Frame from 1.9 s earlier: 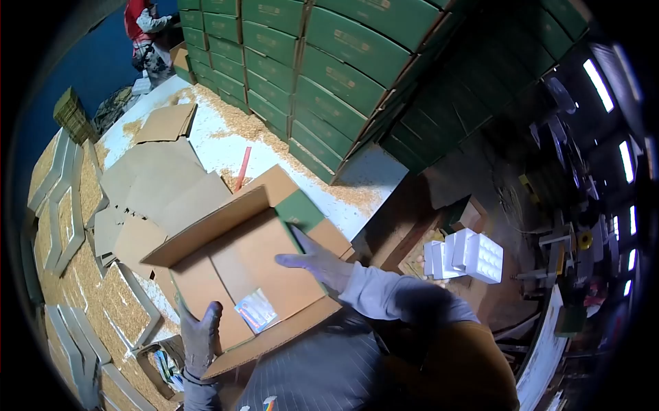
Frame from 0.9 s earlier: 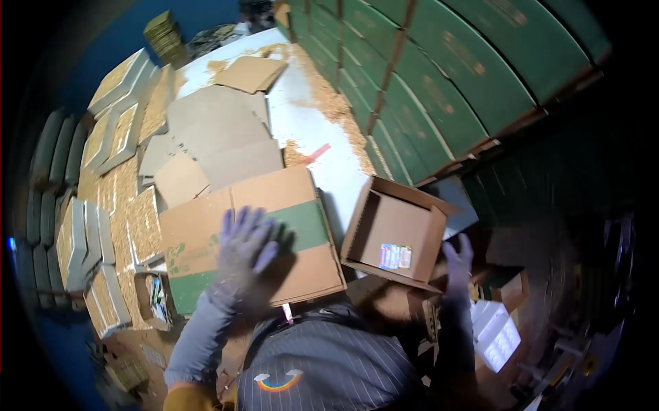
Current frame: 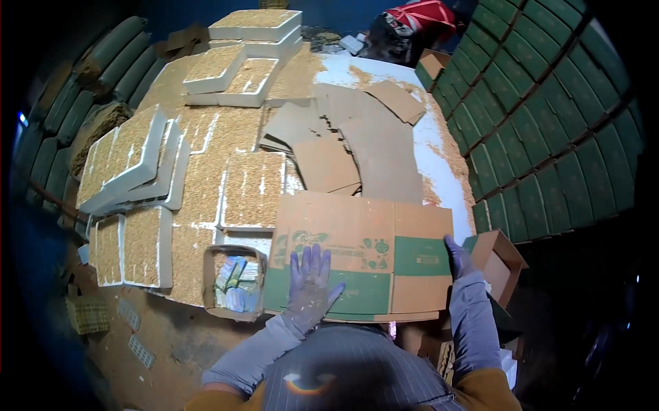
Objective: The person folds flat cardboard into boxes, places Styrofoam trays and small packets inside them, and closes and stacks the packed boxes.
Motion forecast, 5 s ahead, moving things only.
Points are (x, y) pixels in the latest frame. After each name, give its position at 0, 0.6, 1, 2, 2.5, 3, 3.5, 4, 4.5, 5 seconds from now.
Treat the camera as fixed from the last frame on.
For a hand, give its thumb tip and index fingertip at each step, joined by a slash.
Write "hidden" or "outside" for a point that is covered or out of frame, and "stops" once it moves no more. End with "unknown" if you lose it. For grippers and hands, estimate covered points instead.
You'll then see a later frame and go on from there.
green and brown cardboard box: (362, 257) (482, 303) (513, 269) (465, 288) (416, 252) (416, 253) (420, 255) (410, 275) (397, 260) (397, 260)
Styrofoam tray filled with husks: (253, 190) (253, 190) (253, 190) (253, 190) (253, 190) (250, 188) (233, 183) (440, 186) (400, 256) (403, 254)
cardboard divider sheet: hidden hidden hidden hidden hidden hidden hidden hidden (414, 174) (393, 180)
left hand: (342, 287)/(327, 254) (331, 183)/(309, 194) (351, 150)/(362, 111) (384, 248)/(381, 223) (267, 225)/(259, 218) (234, 207)/(245, 222) (196, 202)/(198, 192) (381, 177)/(381, 172) (362, 255)/(323, 220) (356, 245)/(333, 200)
right hand: (454, 230)/(438, 235) (485, 233)/(513, 206) (507, 279)/(503, 275) (526, 228)/(505, 205) (483, 222)/(469, 226) (485, 225)/(471, 227) (487, 227)/(475, 225) (459, 183)/(441, 194) (436, 179)/(426, 186) (411, 179)/(413, 174)

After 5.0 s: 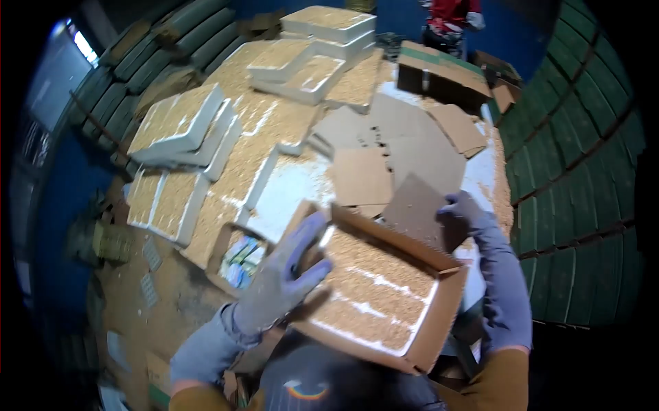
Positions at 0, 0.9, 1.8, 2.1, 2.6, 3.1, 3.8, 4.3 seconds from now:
green and brown cardboard box: (376, 293) (363, 283) (364, 286) (407, 338) outside (497, 324) (506, 341) (506, 341)
green and brown cardboard box: (279, 253) (279, 253) (279, 253) (279, 253) hidden hidden (379, 307) (429, 325)
cardboard divider sheet: (422, 211) (340, 284) (364, 291) (409, 350) outside (499, 332) (507, 344) (507, 344)
small colorful packet: hidden (225, 225) (375, 312) (428, 333) outside (505, 322) (514, 340) (514, 340)
left hand: (324, 266)/(316, 216) (218, 242)/(215, 231) (332, 288)/(313, 244) (377, 293)/(383, 258) (477, 317)/(472, 312) (495, 311)/(492, 299) (365, 335)/(388, 317) (395, 308)/(425, 287)
right hand: (440, 215)/(446, 211) (364, 332)/(355, 304) (402, 296)/(428, 277) (437, 367)/(456, 341) outside (510, 345)/(508, 340) (437, 317)/(443, 309) (436, 339)/(487, 331)

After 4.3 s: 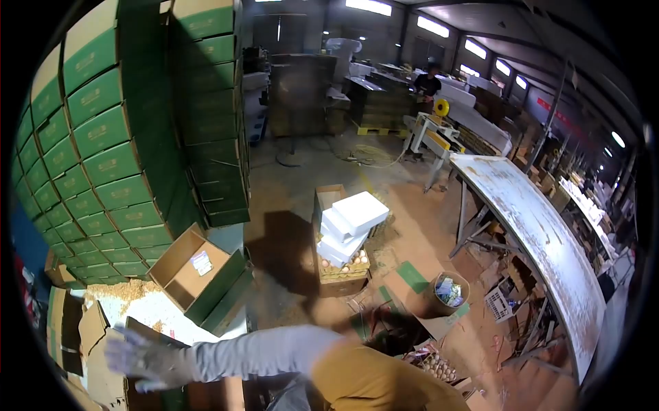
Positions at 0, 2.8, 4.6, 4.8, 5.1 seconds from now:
green and brown cardboard box: (175, 375) hidden outside outside (196, 401)
Styrofoam tray filled with husks: hidden hidden hidden (130, 403) (146, 403)

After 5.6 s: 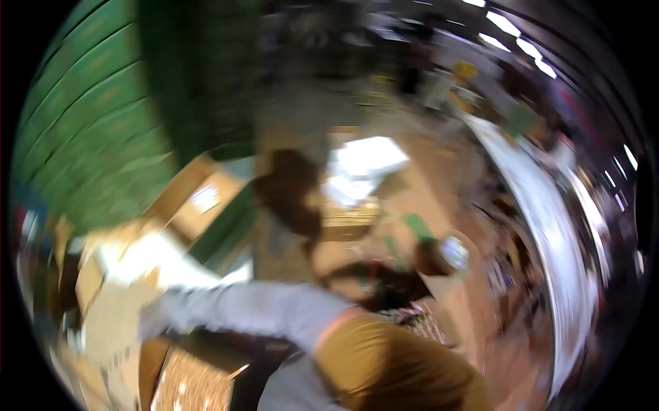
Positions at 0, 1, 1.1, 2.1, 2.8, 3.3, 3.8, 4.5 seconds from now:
green and brown cardboard box: (206, 375) (206, 375) (206, 375) outside (195, 391) (207, 364) (254, 122) (185, 195)
green and brown cardboard box: hidden (152, 319) (152, 319) (152, 319) (152, 319) (152, 319) (152, 319) (172, 362)
cardboard divider sheet: hidden (125, 325) (112, 326) (174, 404) (200, 374) (221, 351) (254, 132) (188, 194)
right hand: (163, 338)/(146, 337) (119, 297)/(115, 295) (109, 294)/(104, 293) outside unknown

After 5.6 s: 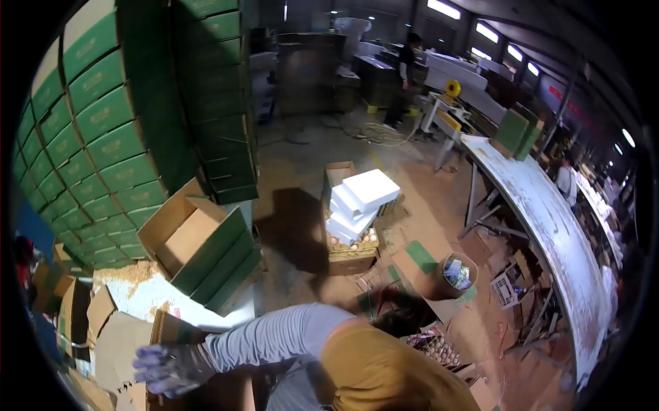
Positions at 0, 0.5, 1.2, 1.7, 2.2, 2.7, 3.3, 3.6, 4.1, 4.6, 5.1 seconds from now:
green and brown cardboard box: (196, 375) (163, 358) (203, 401) (202, 386) (205, 377) (210, 380) (236, 388) (216, 397) (212, 377) stops
Styrofoam tray filled with husks: hidden hidden hidden hidden hidden hidden (146, 393) (185, 410) outside outside outside
cardboard divider sheet: hidden hidden hidden hidden hidden hidden hidden hidden (155, 355) (121, 370) (106, 381)
left hand: outside/(168, 396) (188, 403)/(160, 380) outside outside unknown
right hand: (170, 396)/(155, 385) (183, 397)/(180, 389) (190, 372)/(184, 342) (151, 339)/(158, 344) (151, 333)/(160, 339) (150, 335)/(157, 341) (140, 343)/(150, 346) (144, 354)/(157, 355) (151, 354)/(135, 354) (111, 350)/(106, 348) (130, 352)/(114, 353)

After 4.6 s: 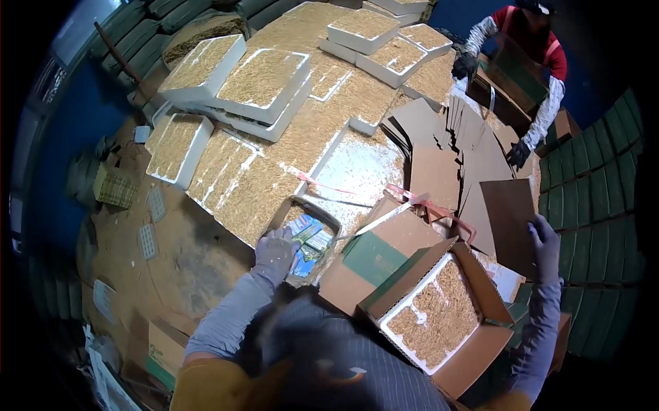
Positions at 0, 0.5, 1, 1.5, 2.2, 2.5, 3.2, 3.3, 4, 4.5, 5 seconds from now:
green and brown cardboard box: (441, 316) (441, 316) (431, 307) (422, 300) outside outside (549, 368) stops
green and brown cardboard box: (376, 257) (376, 257) (376, 257) (376, 257) (376, 257) (376, 257) (433, 298) (441, 311) (424, 299) (433, 294) (462, 341)
cardboard divider sheet: (510, 226) (555, 323) (458, 332) (438, 327) outside outside (550, 375) stops
left hand: (299, 241)/(289, 235) (361, 250)/(355, 244) (423, 322)/(424, 313) (405, 273)/(410, 252) (514, 330)/(518, 313) (525, 348)/(524, 333) (432, 333)/(449, 304) (428, 351)/(446, 318) (453, 294)/(436, 271) (448, 318)/(479, 326) (441, 356)/(499, 316)
right hand: (529, 229)/(531, 218) (539, 351)/(552, 338) (411, 359)/(408, 342) (471, 345)/(461, 331) outside outside (471, 383)/(470, 374) (466, 365)/(465, 357) (484, 353)/(507, 353) (431, 347)/(437, 331) (485, 355)/(502, 325)

